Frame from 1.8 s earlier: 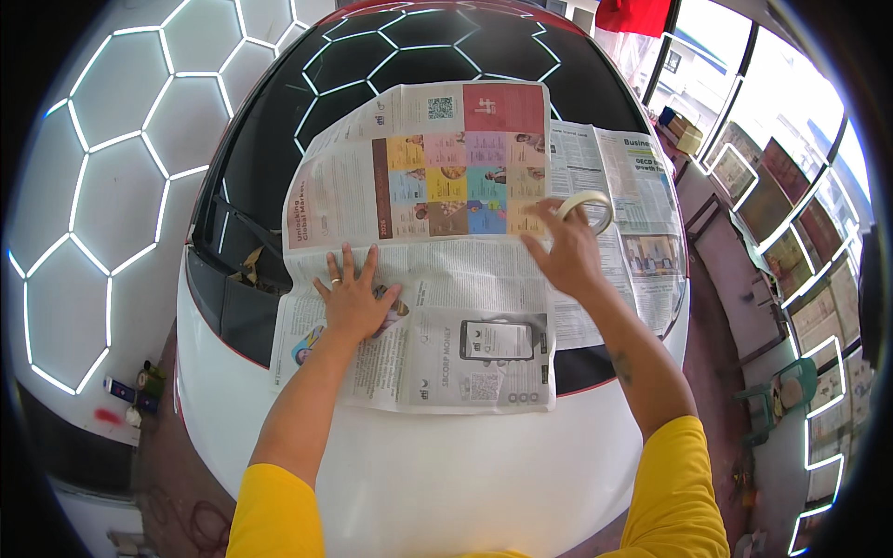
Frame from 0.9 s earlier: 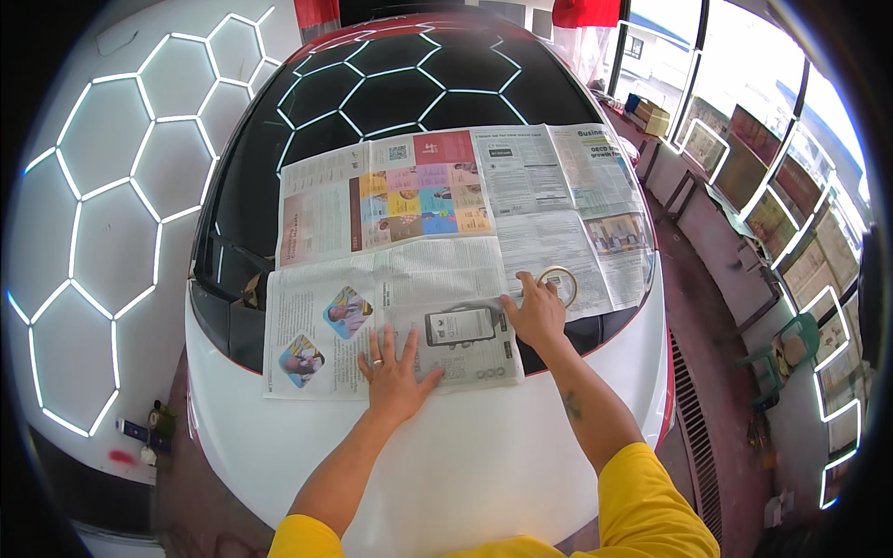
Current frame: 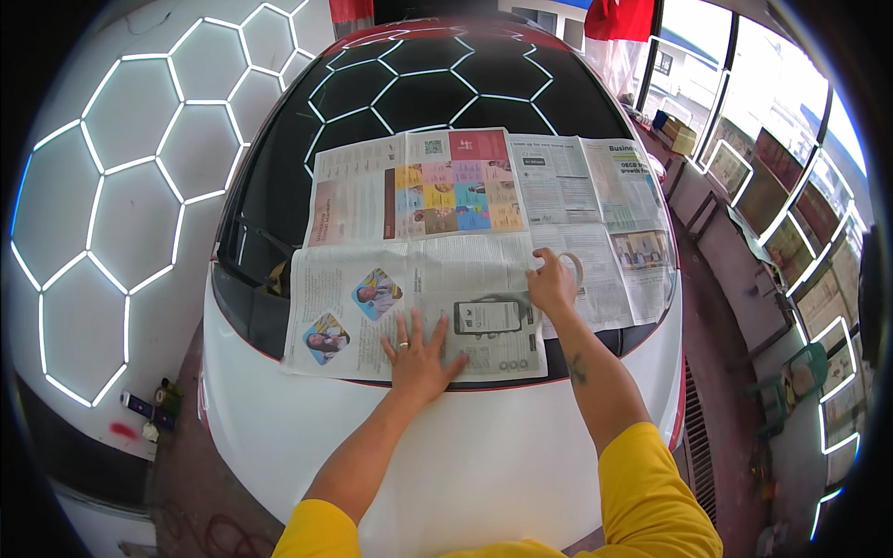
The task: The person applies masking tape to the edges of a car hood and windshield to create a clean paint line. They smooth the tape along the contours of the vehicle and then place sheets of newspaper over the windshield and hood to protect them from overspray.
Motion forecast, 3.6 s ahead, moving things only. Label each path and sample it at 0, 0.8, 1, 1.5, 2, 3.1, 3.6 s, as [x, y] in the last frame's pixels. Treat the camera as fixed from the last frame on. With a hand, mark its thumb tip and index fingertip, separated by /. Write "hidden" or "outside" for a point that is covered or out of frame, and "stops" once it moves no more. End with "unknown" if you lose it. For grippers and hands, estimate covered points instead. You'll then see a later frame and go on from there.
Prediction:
roll of masking tape: [568, 271] [560, 338] [560, 340] [578, 285] [587, 282] [603, 327] [580, 343]
left hand: [466, 361]/[442, 320] [471, 358]/[451, 314] [442, 348]/[423, 314] [302, 296]/[281, 274] [305, 294]/[281, 272] [313, 339]/[294, 323] [308, 320]/[302, 308]
right hand: [529, 273]/[536, 256] [510, 372]/[517, 344] [511, 371]/[517, 344] [535, 288]/[547, 268] [546, 285]/[558, 264] [553, 332]/[570, 316] [537, 345]/[545, 332]

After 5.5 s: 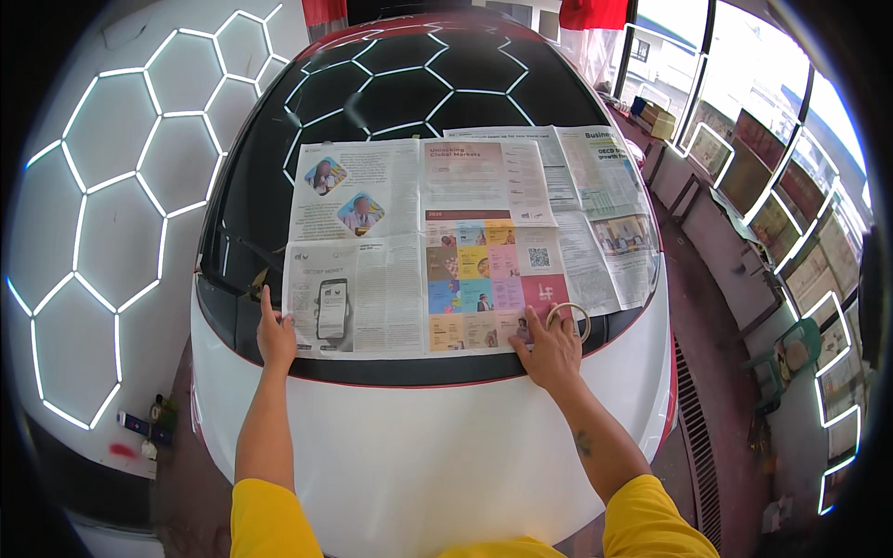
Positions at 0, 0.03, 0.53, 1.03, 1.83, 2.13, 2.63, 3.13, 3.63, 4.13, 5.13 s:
roll of masking tape: [568, 322] [565, 321] [566, 315] [591, 335] [572, 387] [509, 452] [520, 496] [541, 510] [554, 525] [588, 499] [656, 320]
left hand: [286, 321]/[264, 287] [286, 321]/[264, 288] [332, 329]/[318, 308] [342, 375]/[323, 346] [335, 389]/[309, 361] [478, 474]/[475, 464] [497, 513]/[493, 495] [520, 523]/[515, 503] [529, 518]/[528, 511] [566, 493]/[555, 490] [558, 323]/[553, 310]
right hand: [516, 339]/[531, 306] [515, 338]/[530, 306] [520, 328]/[530, 298] [555, 362]/[559, 334] [570, 388]/[578, 353] [509, 476]/[539, 413] [498, 516]/[508, 479] [521, 528]/[538, 489] [537, 541]/[552, 504] [578, 511]/[593, 479] [619, 298]/[613, 303]

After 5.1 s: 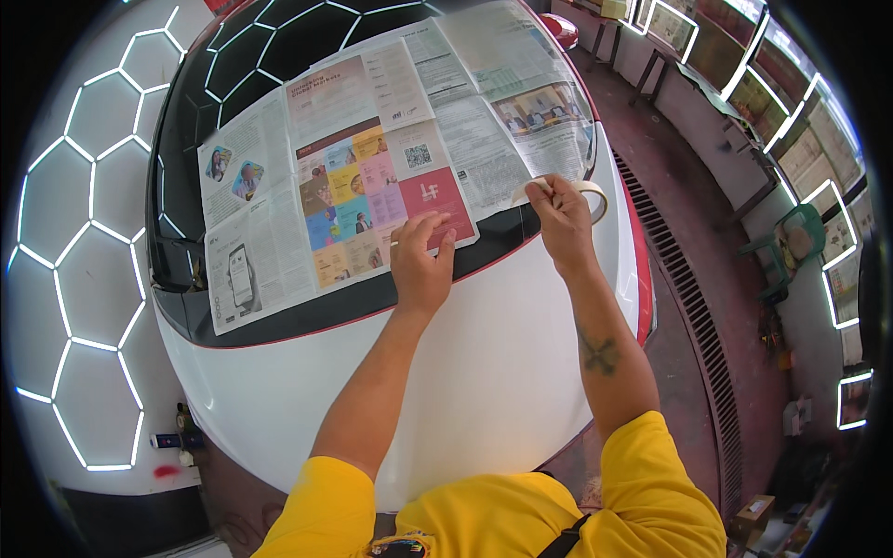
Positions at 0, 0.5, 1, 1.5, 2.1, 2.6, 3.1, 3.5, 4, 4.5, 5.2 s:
roll of masking tape: [586, 204] [520, 184] [523, 185] [543, 178] [541, 355] [504, 399] [489, 457] [502, 513] [509, 529] [500, 498] [433, 493]
short strip of masking tape: [525, 193] [482, 228] [479, 223] [477, 222] [477, 230] stops
left hand: [453, 229]/[442, 214] [473, 237]/[466, 218] [473, 239]/[466, 214] [464, 254]/[481, 235] [451, 376]/[445, 351] [497, 433]/[491, 410] [487, 471]/[469, 453] [448, 553]/[451, 539] outside/[435, 546] [389, 547]/[390, 541] [334, 523]/[339, 514]
right hand: [526, 183]/[523, 191] [481, 227]/[487, 218] [480, 230]/[485, 204] [475, 208]/[501, 178] [528, 369]/[554, 302] [504, 426]/[529, 353] [499, 466]/[482, 430] [497, 528]/[481, 517] [494, 539]/[487, 528] [499, 473]/[498, 472] [531, 492]/[549, 488]

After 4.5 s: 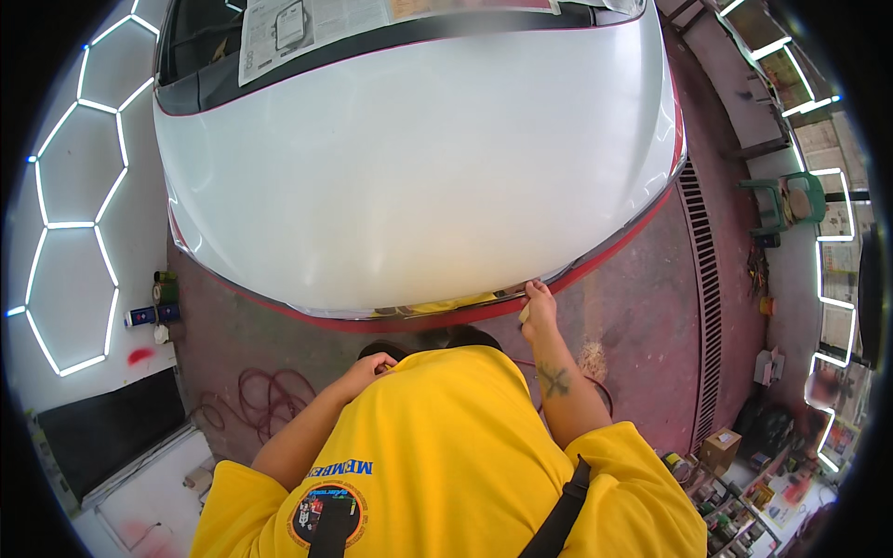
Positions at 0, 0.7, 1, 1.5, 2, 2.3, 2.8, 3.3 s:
roll of masking tape: [526, 312] [478, 259] [440, 218] [253, 145] [258, 150] [273, 124] [302, 40] [362, 42]
short strip of masking tape: hidden hidden hidden hidden [245, 164] [248, 142] [247, 73] [312, 40]
left hand: [396, 374]/[395, 368] [329, 345]/[335, 337] [263, 255]/[267, 249] [224, 165]/[215, 141] [237, 164]/[243, 167] [238, 150]/[234, 158] [232, 84]/[232, 81] [270, 76]/[273, 59]
right hand: [527, 281]/[526, 279] [558, 311]/[574, 312] [422, 233]/[437, 220] [249, 180]/[250, 164] [254, 169]/[257, 141] [262, 120]/[256, 104] [259, 65]/[270, 68] [316, 40]/[324, 46]

